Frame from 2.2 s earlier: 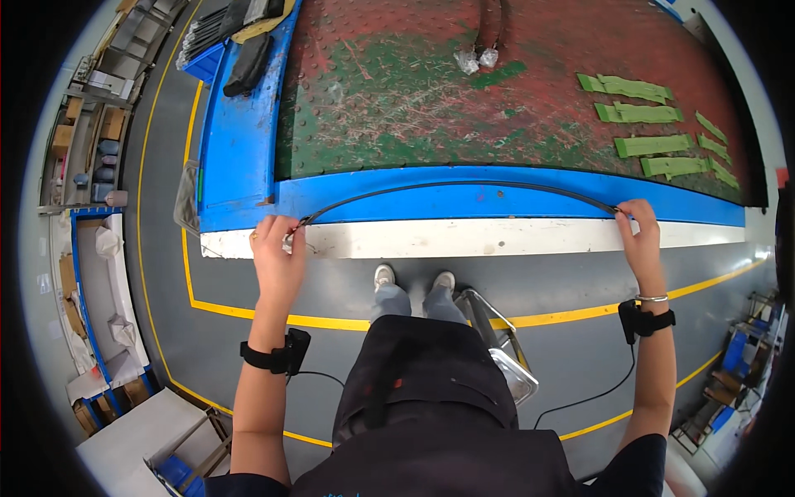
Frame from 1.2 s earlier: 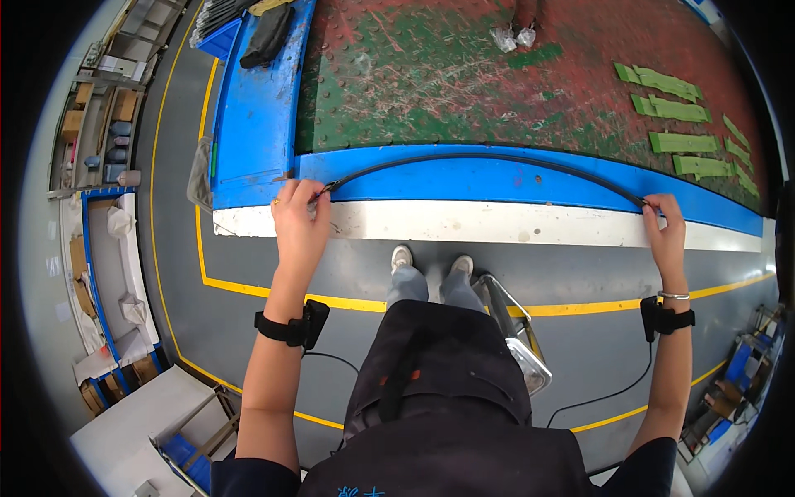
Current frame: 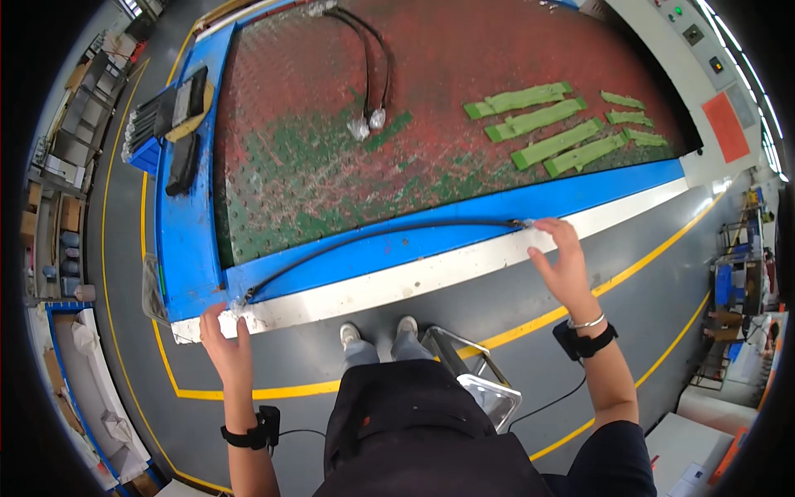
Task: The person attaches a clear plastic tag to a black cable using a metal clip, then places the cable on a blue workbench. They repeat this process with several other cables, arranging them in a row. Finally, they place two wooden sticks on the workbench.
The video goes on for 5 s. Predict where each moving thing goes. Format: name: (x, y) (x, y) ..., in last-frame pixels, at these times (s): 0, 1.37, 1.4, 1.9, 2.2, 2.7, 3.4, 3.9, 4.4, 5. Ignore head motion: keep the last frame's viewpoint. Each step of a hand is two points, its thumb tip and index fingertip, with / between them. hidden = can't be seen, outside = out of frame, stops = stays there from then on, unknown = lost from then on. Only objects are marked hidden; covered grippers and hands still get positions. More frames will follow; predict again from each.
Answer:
left hand: (239, 323)/(224, 307) (198, 369)/(183, 360) (194, 368)/(179, 358) (132, 356)/(118, 348) (148, 386)/(141, 382) (123, 421)/(121, 420) (63, 243)/(62, 239) (97, 140)/(98, 137) (216, 12)/(216, 10) (302, 21)/(311, 11)
right hand: (534, 251)/(539, 226) (448, 322)/(451, 316) (451, 320)/(454, 314) (480, 287)/(482, 284) (404, 338)/(409, 333) (203, 376)/(209, 373) (191, 326)/(197, 327) (209, 346)/(214, 349) (191, 219)/(199, 229) (378, 154)/(398, 144)

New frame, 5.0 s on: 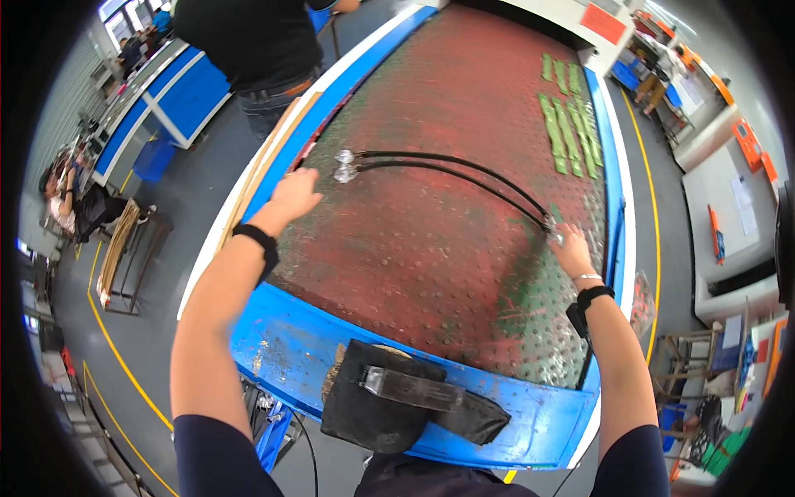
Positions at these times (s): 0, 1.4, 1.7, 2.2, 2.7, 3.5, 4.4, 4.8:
black strap with plastic-wrapped clips: (457, 174) (454, 170) (473, 200) (620, 407) (678, 418) (653, 299) (610, 282) (606, 283)
left hand: (318, 198)/(313, 180) (338, 179)/(335, 173) (287, 195)/(287, 186) (374, 479)/(379, 477) (597, 459)/(599, 457) (609, 406)/(610, 404) (600, 388)/(599, 387) (600, 387)/(599, 386)
right hand: (553, 245)/(558, 228) (556, 237)/(560, 236) (600, 283)/(603, 279) (663, 409)/(666, 406) (689, 442)/(691, 442) (689, 251)/(689, 248) (629, 211)/(628, 208) (627, 209)/(626, 206)

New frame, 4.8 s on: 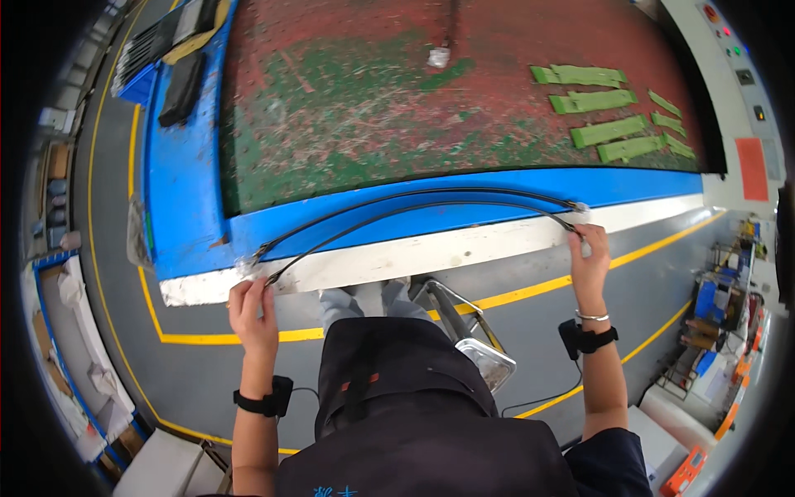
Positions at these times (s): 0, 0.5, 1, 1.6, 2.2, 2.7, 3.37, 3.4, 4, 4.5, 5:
left hand: (267, 288)/(262, 279) (275, 282)/(266, 272) (273, 280)/(263, 270) (248, 313)/(217, 299) (87, 338)/(75, 333) (60, 198)/(55, 186) outside outside outside outside outside
right hand: (575, 235)/(577, 229) (577, 232)/(579, 226) (575, 235)/(579, 228) (592, 237)/(603, 224) (468, 217)/(487, 197) (364, 316)/(402, 313) (299, 326)/(335, 338) (301, 317)/(336, 331) (423, 105)/(453, 113) (444, 112)/(482, 120) (458, 86)/(472, 89)

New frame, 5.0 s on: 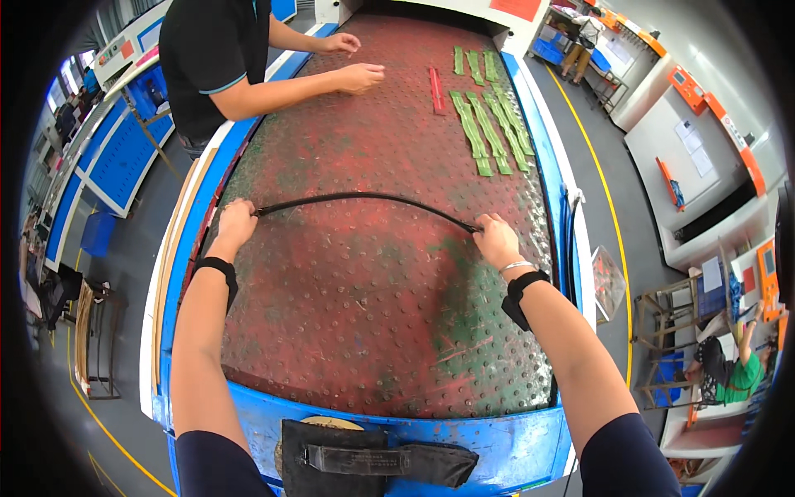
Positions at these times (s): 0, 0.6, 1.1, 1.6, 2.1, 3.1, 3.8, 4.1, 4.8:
black strap with plastic-wrapped clips: (366, 195) (362, 168) (437, 417) (649, 470) (694, 407) (657, 259) (598, 174) (556, 127) (526, 120)
left hand: (253, 219)/(251, 214) (228, 203)/(225, 200) unknown
right hand: (477, 235)/(479, 225) (498, 223)/(499, 222) (625, 394)/(612, 399) (694, 438)/(686, 446) (704, 368)/(705, 365) (643, 170)/(641, 166) (582, 106)/(580, 103) (552, 84)/(551, 83) (521, 89)/(519, 88)

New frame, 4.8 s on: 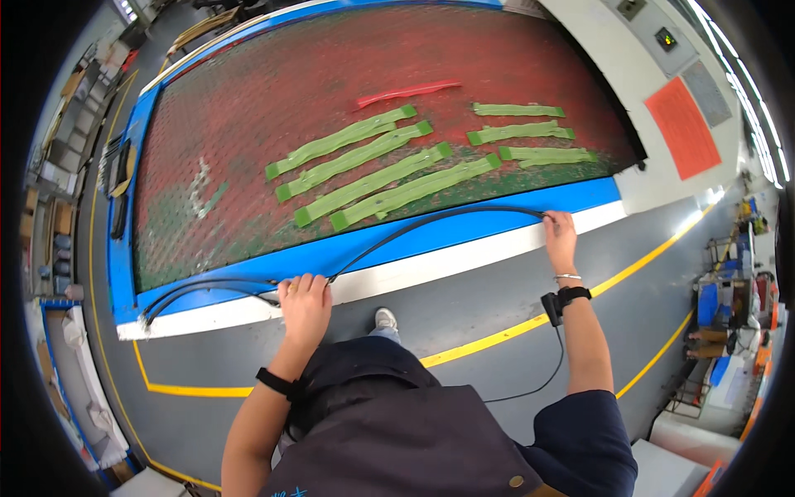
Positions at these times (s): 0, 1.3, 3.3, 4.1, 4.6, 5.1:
black strap with plastic-wrapped clips: (435, 216) (434, 218) (363, 225) stops
left hand: (326, 287)/(323, 288) (323, 275)/(317, 273) (326, 378)/(324, 366) (169, 437)/(166, 432) (139, 430)/(138, 426) (108, 390)/(108, 386)
right hand: (548, 219)/(548, 214) (549, 220)/(549, 215) (445, 279)/(448, 271) (192, 404)/(187, 398) (133, 394)/(131, 391) (110, 345)/(109, 337)

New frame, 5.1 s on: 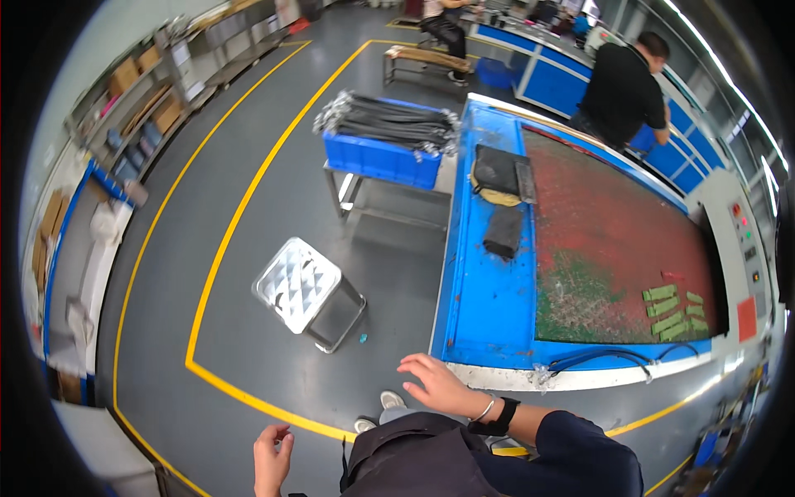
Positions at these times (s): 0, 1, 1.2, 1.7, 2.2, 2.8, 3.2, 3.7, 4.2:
flat tan strip: (547, 122) (547, 122) (547, 122) (547, 122) (563, 135) (552, 124) (536, 101) (541, 106) (561, 111)
flat tan strip: (529, 116) (529, 116) (529, 116) (529, 116) (550, 132) (537, 118) (525, 103) (530, 97) (519, 98)
left hand: (289, 437)/(286, 429) (407, 160)/(409, 159) (446, 131)/(447, 131) (497, 117)/(497, 112) (507, 138)/(503, 133) (509, 125)/(506, 126) (523, 122)/(522, 128) (511, 117)/(509, 126) (496, 114)/(488, 118)
right hand: (407, 386)/(403, 371) (442, 335)/(458, 327) (443, 335)/(457, 332) (481, 289)/(492, 300) (516, 200)/(527, 211) (533, 197)/(542, 205) (534, 165)/(539, 171) (565, 120)/(551, 134) (592, 103)/(585, 103)

